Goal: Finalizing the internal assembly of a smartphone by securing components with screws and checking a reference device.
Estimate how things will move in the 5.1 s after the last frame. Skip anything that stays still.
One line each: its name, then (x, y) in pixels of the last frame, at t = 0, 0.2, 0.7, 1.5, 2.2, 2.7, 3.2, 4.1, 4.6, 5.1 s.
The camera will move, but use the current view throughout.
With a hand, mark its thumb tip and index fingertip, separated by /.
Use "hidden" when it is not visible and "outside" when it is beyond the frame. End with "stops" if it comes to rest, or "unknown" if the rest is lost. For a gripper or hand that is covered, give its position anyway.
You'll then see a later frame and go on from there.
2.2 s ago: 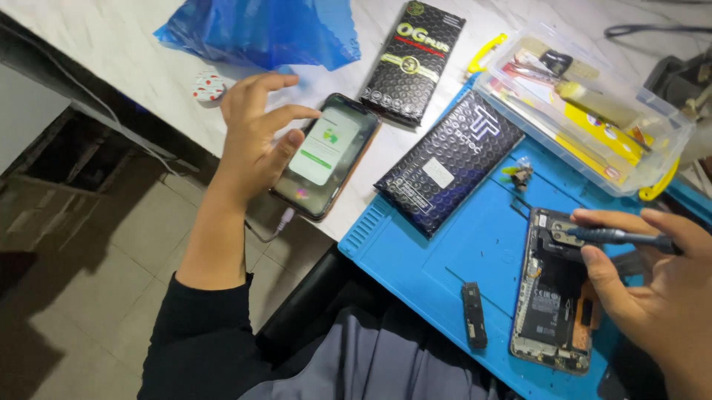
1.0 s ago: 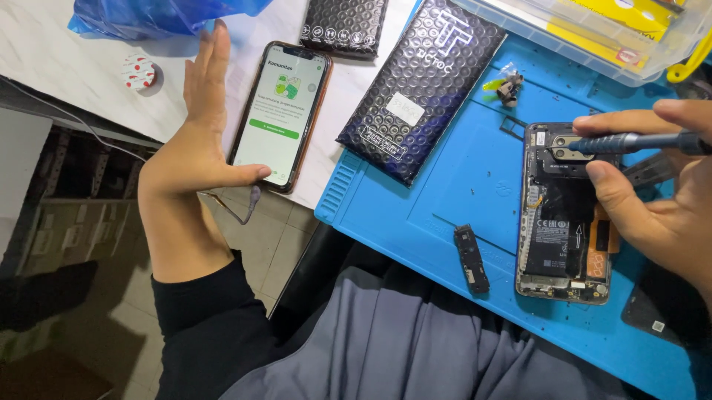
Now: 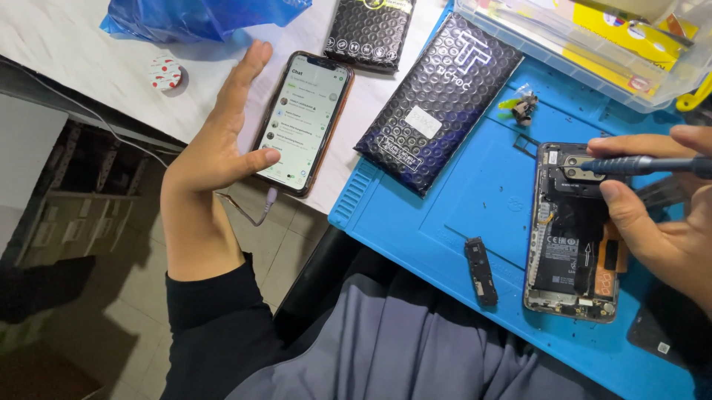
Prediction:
left hand: (279, 153)/(257, 53) (277, 150)/(256, 49) (263, 128)/(250, 44) (277, 136)/(304, 108) (229, 122)/(291, 96) (248, 111)/(288, 71) (275, 110)/(295, 63) (225, 128)/(287, 103) (220, 119)/(267, 57) (220, 91)/(268, 61)

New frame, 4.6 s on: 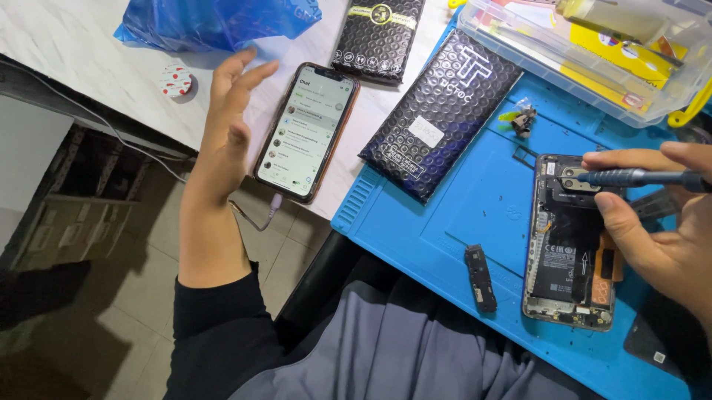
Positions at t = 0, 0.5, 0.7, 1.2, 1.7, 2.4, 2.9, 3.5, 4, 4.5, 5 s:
dark precision screwdriver: (643, 178) (640, 177) (642, 179) (638, 178) (638, 179) (642, 181) (642, 182) (645, 180) (641, 178) (639, 178) (652, 161)
left hand: (234, 125)/(277, 68) (233, 99)/(277, 71) (243, 92)/(277, 74) (260, 102)/(275, 76) (256, 111)/(276, 74) (265, 82)/(287, 56) (278, 97)/(299, 62) (257, 94)/(282, 54) (291, 200)/(280, 81) (337, 184)/(309, 86) (484, 153)/(534, 79)
right hand: (603, 201)/(644, 138) (607, 199)/(651, 136) (603, 201)/(650, 137) (604, 204)/(647, 140) (605, 202)/(648, 142) (606, 206)/(649, 140) (607, 208)/(659, 149) (608, 208)/(657, 147) (609, 207)/(657, 140) (603, 211)/(662, 151) (604, 175)/(672, 131)

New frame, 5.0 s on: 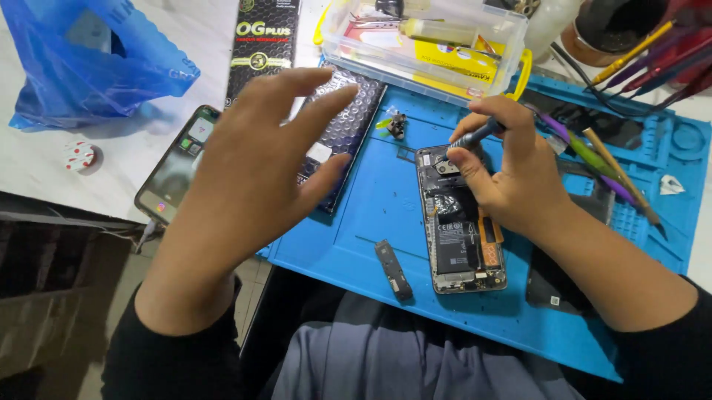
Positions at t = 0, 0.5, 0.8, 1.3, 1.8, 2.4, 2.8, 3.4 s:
dark precision screwdriver: (476, 136) (453, 156) (466, 145) (530, 104) (553, 100) (537, 112) (497, 126) (529, 104)
opened smartphone with exposed battery: (461, 220) (461, 220) (459, 222) (460, 219) (454, 229) (450, 244) (422, 250) (449, 253)
left hand: (341, 156)/(349, 90) (393, 206)/(435, 137) (415, 184)/(437, 143) (414, 214)/(449, 143) (430, 217)/(425, 161) (379, 222)/(432, 168) (370, 234)/(391, 198) (447, 203)/(463, 206)
right hand: (452, 155)/(477, 109) (431, 166)/(432, 130) (442, 162)/(466, 108) (528, 106)/(513, 85) (539, 101)/(532, 81) (515, 125)/(511, 103) (473, 155)/(475, 119) (526, 137)/(495, 142)

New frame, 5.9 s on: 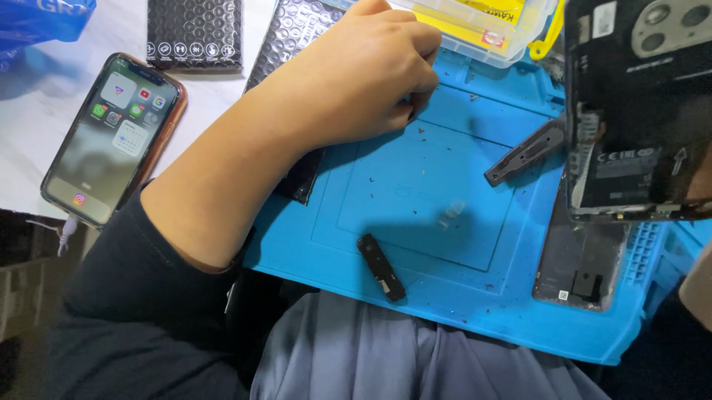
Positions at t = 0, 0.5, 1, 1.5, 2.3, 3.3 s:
opened smartphone with exposed battery: hidden hidden (700, 264) (620, 293) (631, 319) (659, 273)
left hand: (403, 100)/(410, 108) (419, 18)/(435, 59) (380, 212)/(393, 240) (393, 206)/(399, 242) (405, 215)/(409, 245) (407, 199)/(409, 205)

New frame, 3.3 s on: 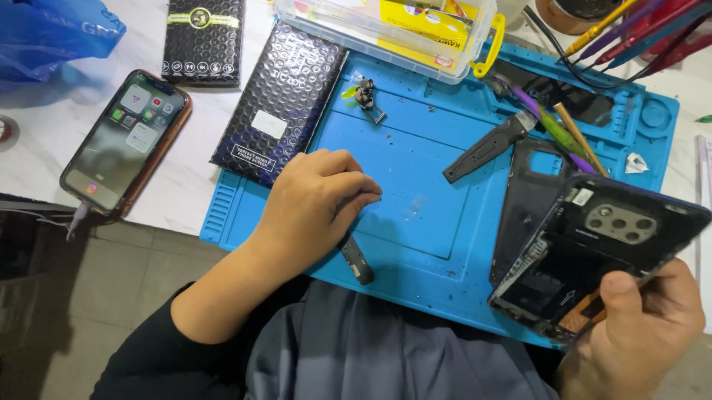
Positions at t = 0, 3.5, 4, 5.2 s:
dark precision screwdriver: hidden (592, 236) (583, 239) (558, 242)
opened smartphone with exposed battery: (595, 258) (518, 258) (511, 255) (482, 245)
right hand: (608, 269)/(617, 262) (547, 247)/(574, 217) (543, 250)/(565, 218) (529, 242)/(533, 221)

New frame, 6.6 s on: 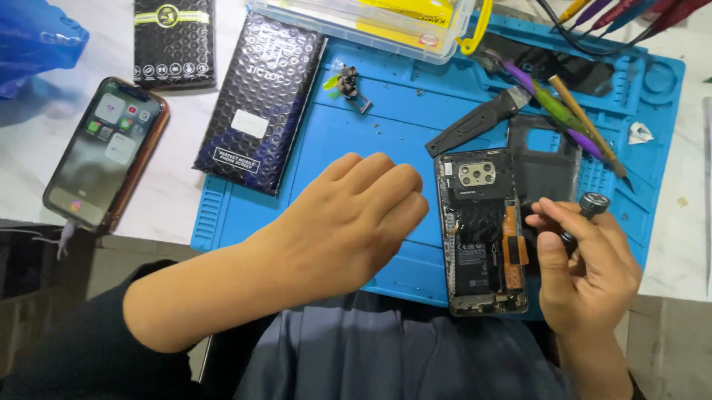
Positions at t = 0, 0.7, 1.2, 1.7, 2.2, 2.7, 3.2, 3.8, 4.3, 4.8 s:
dark precision screwdriver: (578, 224) (587, 227) (578, 242) (528, 249) (516, 281) (515, 294) (506, 300) (492, 320) (491, 338) (496, 354)
opened smartphone with exposed battery: (481, 232) (481, 232) (481, 232) (481, 232) (458, 225) stops
small black speaker module: (347, 255) (347, 255) (351, 255) (383, 238) (464, 295) (462, 302) (457, 300) (455, 299) stops
left hand: (384, 200)/(395, 216) (468, 157)/(464, 196) (324, 250)/(355, 228) (367, 239)/(358, 226) (444, 288)/(441, 272) (447, 306)/(437, 291) (443, 292)/(418, 302) (447, 295)/(428, 304) (443, 304)/(426, 311) (443, 300)/(427, 309)
right hand: (550, 229)/(548, 204) (560, 233)/(555, 208) (540, 250)/(548, 222) (484, 328)/(493, 241) (490, 304)/(487, 275) (483, 314)/(495, 289) (485, 312)/(490, 294) (472, 307)/(475, 304) (469, 309)/(464, 309) (463, 300)/(464, 310)

